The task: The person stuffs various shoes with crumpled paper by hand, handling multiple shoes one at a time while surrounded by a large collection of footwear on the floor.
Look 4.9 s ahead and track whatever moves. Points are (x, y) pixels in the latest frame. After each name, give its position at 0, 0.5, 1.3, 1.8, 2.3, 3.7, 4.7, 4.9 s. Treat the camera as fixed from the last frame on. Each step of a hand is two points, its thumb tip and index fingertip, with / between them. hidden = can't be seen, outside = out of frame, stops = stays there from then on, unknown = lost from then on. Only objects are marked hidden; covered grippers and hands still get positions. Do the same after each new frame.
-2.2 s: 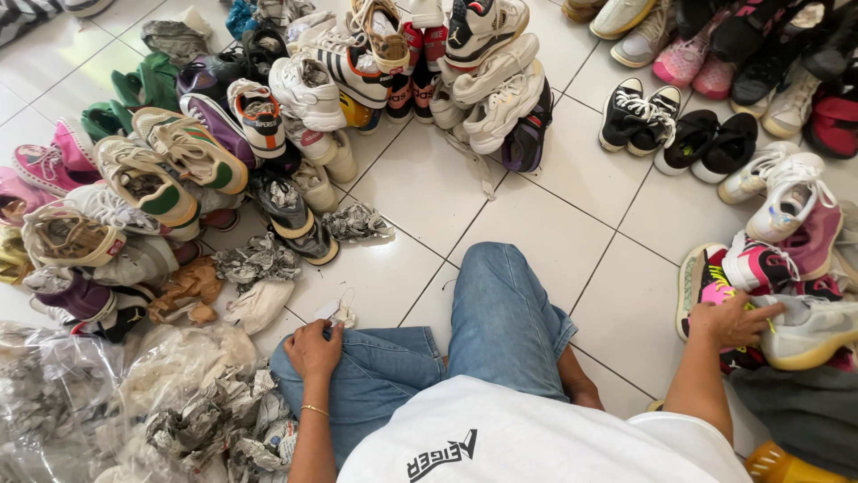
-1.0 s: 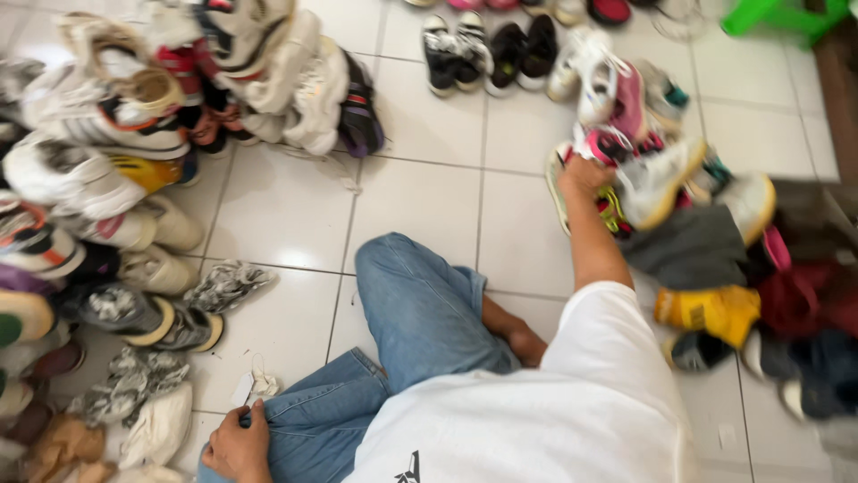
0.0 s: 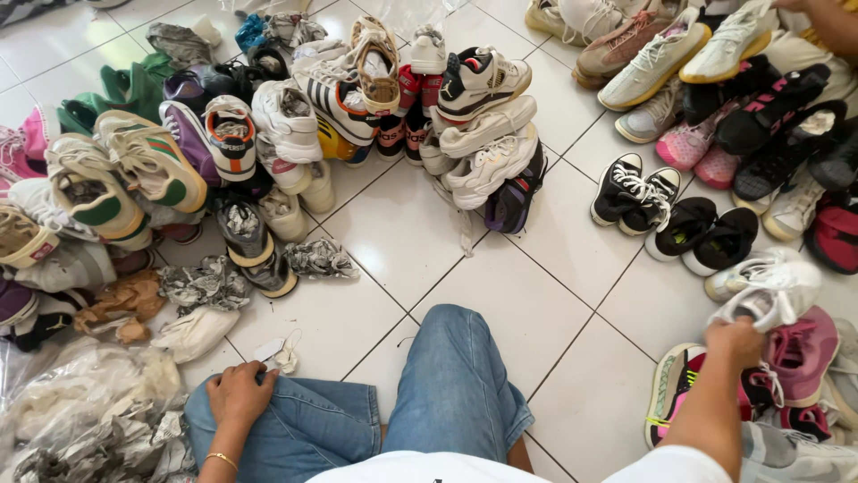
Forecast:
white lace-up sneaker with pale stripes: (770, 298) (468, 295) (232, 314) (250, 309) (288, 327) (344, 334) stops
clear plastic bag of paper wads: (83, 413) (83, 413) (83, 413) (83, 413) (83, 413) (83, 413) (44, 480) (50, 478)
left hand: (276, 371)/(267, 372) (301, 345)/(301, 341) (213, 355)/(245, 310) (236, 342)/(247, 313) (268, 339)/(292, 327) (74, 389)/(35, 387) (133, 408)/(120, 408) (129, 398)/(121, 408)
right hand: (721, 319)/(733, 326) (498, 341)/(502, 346) (242, 380)/(235, 358) (270, 350)/(270, 342) (294, 334)/(296, 330) (383, 318)/(388, 302) (381, 330)/(384, 318) (379, 329)/(382, 317)

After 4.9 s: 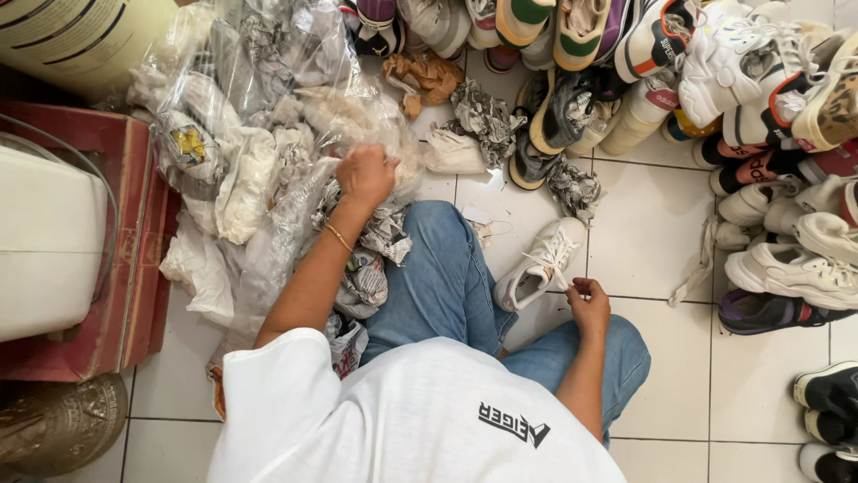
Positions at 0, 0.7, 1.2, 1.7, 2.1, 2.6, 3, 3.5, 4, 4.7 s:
clear plastic bag of paper wads: (268, 141) (263, 122) (257, 123) (269, 131) (269, 131) (280, 182) (272, 172) (274, 166) stops
left hand: (397, 166)/(383, 165) (350, 161)/(345, 161) (338, 155)/(338, 151) (385, 191)/(373, 186) (396, 212)/(380, 201) (475, 279)/(482, 268) (385, 232)/(379, 215) (369, 245)/(361, 243) (399, 208)/(355, 162) (375, 239)/(361, 246)

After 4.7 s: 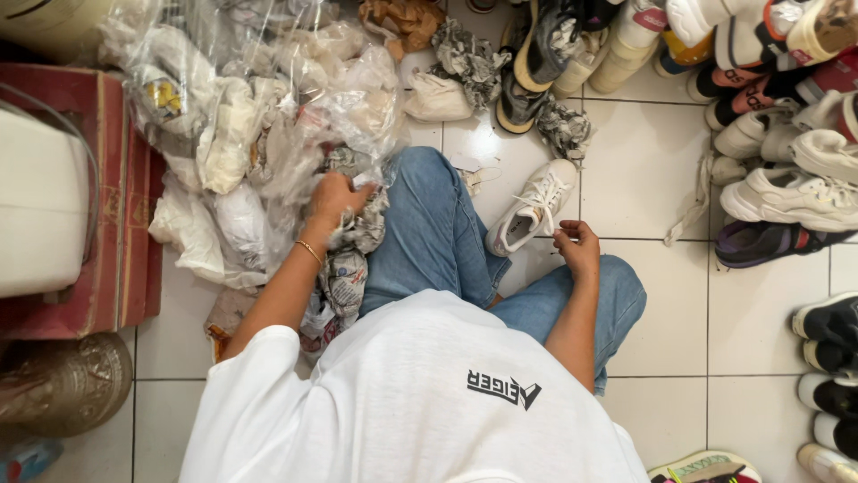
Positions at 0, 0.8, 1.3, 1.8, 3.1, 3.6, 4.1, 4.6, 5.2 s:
clear plastic bag of paper wads: (255, 114) (333, 101) (354, 105) (381, 110) (346, 109) stops
crumpled newspaper wad with green print: hidden hidden hidden hidden (582, 178) (543, 208) (527, 217) (500, 220) (507, 250)
crumpled grey newspaper piece: hidden hidden hidden hidden (526, 170) (501, 188) (478, 192) (446, 177) (321, 124)
left hand: (363, 189)/(349, 197) (364, 179)/(346, 156) unknown
right hand: (555, 231)/(561, 222) (556, 234)/(562, 227) (556, 239)/(562, 230) (573, 214)/(592, 203) (583, 183)/(603, 159) (536, 214)/(555, 181) (535, 224)/(542, 181) (484, 225)/(512, 188) (502, 266)/(516, 225)

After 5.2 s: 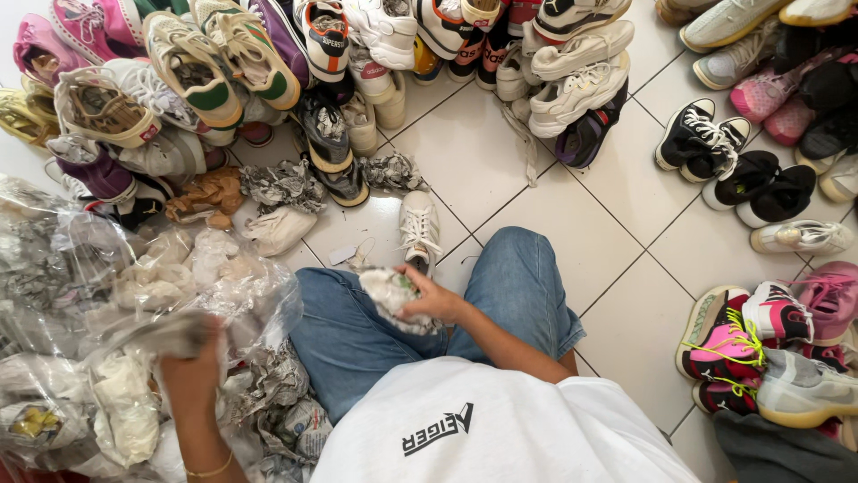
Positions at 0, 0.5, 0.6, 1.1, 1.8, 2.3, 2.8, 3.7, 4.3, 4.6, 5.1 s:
white lace-up sneaker with pale stripes: (418, 233) (418, 233) (418, 233) (420, 240) (400, 253) (399, 247) stops
crumpled newspaper wad with green print: (397, 298) (448, 250) (461, 245) (466, 249) (432, 279) (413, 281) (421, 284) (415, 282) (417, 286) (412, 276) (413, 274)
left hand: (216, 327)/(219, 346) (230, 383)/(170, 370) (203, 371)/(170, 363) (411, 274)/(419, 248) (400, 271)/(402, 260) (408, 264)/(402, 259) (407, 265)/(402, 256) (410, 266)/(403, 256) (412, 268)/(405, 254) (412, 279)/(408, 250) (407, 283)/(408, 248)
right hand: (400, 314)/(390, 274) (446, 251)/(451, 231) (461, 244)/(466, 228) (471, 241)/(480, 226) (434, 302)/(431, 268) (415, 299)/(409, 285) (416, 300)/(426, 276) (414, 298)/(421, 296) (422, 313)/(415, 300) (415, 308)/(415, 296) (415, 305)/(416, 293)

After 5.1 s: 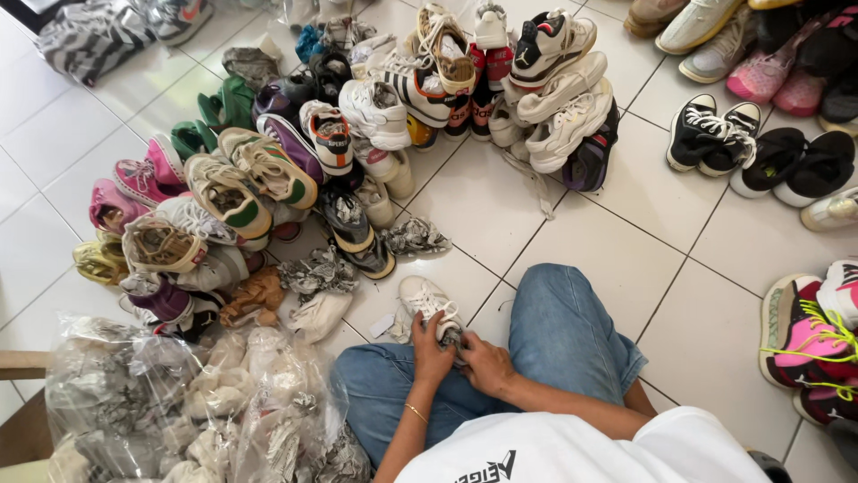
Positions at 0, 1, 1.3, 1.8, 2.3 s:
left hand: (449, 347)/(443, 313) (452, 342)/(433, 308) (451, 345)/(432, 308) (455, 348)/(432, 308) (411, 357)/(396, 340)

